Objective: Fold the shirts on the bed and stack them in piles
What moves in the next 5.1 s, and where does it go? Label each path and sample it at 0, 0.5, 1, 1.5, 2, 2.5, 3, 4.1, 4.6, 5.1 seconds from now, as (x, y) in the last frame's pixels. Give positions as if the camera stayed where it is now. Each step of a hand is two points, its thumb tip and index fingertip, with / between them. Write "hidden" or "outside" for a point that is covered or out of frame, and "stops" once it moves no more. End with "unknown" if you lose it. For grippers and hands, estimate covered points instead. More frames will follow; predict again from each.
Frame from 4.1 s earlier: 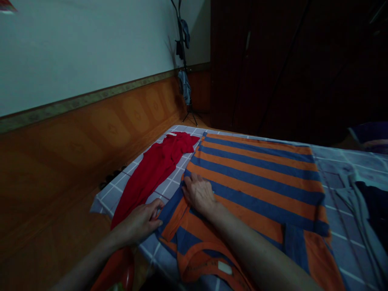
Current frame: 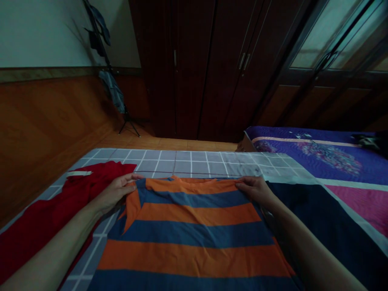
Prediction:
orange and blue striped shirt: (194, 233) (196, 235) (195, 233) (188, 236) (187, 234) (189, 235) (184, 235) (182, 235) (184, 231) (183, 228)
left hand: (142, 187)/(143, 178) (159, 204)/(167, 191) (172, 230)/(181, 205) (173, 244)/(178, 233) (173, 244)/(180, 231) (169, 241)/(176, 215) (121, 208)/(117, 209) (158, 213)/(161, 191) stops
right hand: (235, 183)/(235, 186) (236, 184)/(234, 187) (237, 184)/(235, 185) (197, 183)/(198, 183) (197, 183)/(196, 182) (189, 182)/(189, 177) (169, 194)/(169, 178) (207, 210)/(209, 190) (246, 189)/(251, 192) (248, 186)/(253, 186)

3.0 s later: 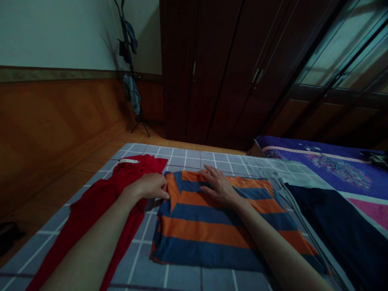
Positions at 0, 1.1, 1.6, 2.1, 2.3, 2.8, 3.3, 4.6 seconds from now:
orange and blue striped shirt: (221, 220) (215, 222) (212, 221) (209, 220) (210, 220) (213, 221) (213, 221) (220, 216)
left hand: (168, 193)/(163, 193) (194, 201)/(194, 184) (194, 201)/(194, 183) (193, 201)/(193, 183) (193, 201)/(193, 183) (193, 201)/(194, 184) (194, 201)/(195, 185) (189, 212)/(195, 188)
right hand: (204, 186)/(201, 173) (237, 202)/(237, 186) (269, 189)/(273, 192) (269, 187)/(274, 187) (269, 185)/(274, 185) (239, 190)/(240, 177) (218, 204)/(219, 185) (295, 237)/(303, 245)

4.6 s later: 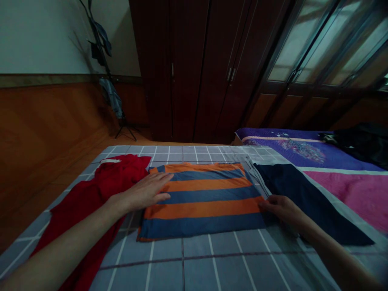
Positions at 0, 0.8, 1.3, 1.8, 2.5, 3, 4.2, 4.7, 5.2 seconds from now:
orange and blue striped shirt: (203, 200) (179, 200) (171, 200) (172, 197) (170, 199) (178, 200) (176, 198) stops
left hand: (170, 196)/(175, 177) (142, 177)/(147, 174) (149, 187)/(149, 173) (152, 186)/(153, 172) (150, 189)/(153, 172) (171, 215)/(174, 192) (164, 213)/(165, 182) (164, 211)/(161, 177) (165, 211)/(165, 184)
right hand: (258, 203)/(265, 208) (193, 180)/(189, 173) (144, 234)/(143, 223) (204, 215)/(199, 215) (200, 232)/(195, 228) (188, 163)/(194, 166) (166, 189)/(165, 172) (165, 194)/(161, 175) (165, 188)/(167, 171)

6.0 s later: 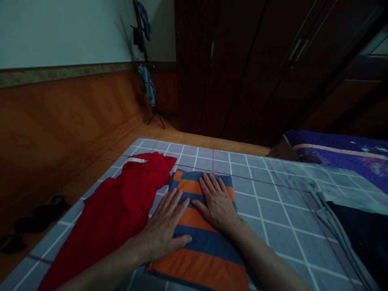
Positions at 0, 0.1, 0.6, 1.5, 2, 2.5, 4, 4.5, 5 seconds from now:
orange and blue striped shirt: (200, 228) (200, 228) (200, 228) (200, 228) (200, 228) (203, 227) outside (264, 283) outside
right hand: (193, 202)/(200, 180) (193, 203)/(199, 181) (193, 205)/(197, 182) outside/(215, 257) outside outside/(240, 264) outside/(340, 275) outside outside

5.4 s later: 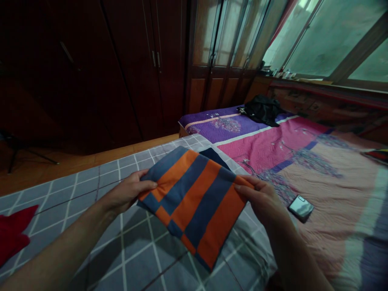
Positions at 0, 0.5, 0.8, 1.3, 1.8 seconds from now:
orange and blue striped shirt: (194, 199) (217, 180) (216, 181) (213, 178) (213, 178)
left hand: (162, 184)/(164, 173) (194, 162)/(191, 159) (185, 161)/(181, 154) (207, 183)/(206, 168) (207, 185)/(204, 168)
right hand: (235, 187)/(230, 178) (241, 183)/(240, 181) (242, 182)/(241, 179) (222, 185)/(226, 173) (203, 164)/(205, 155)

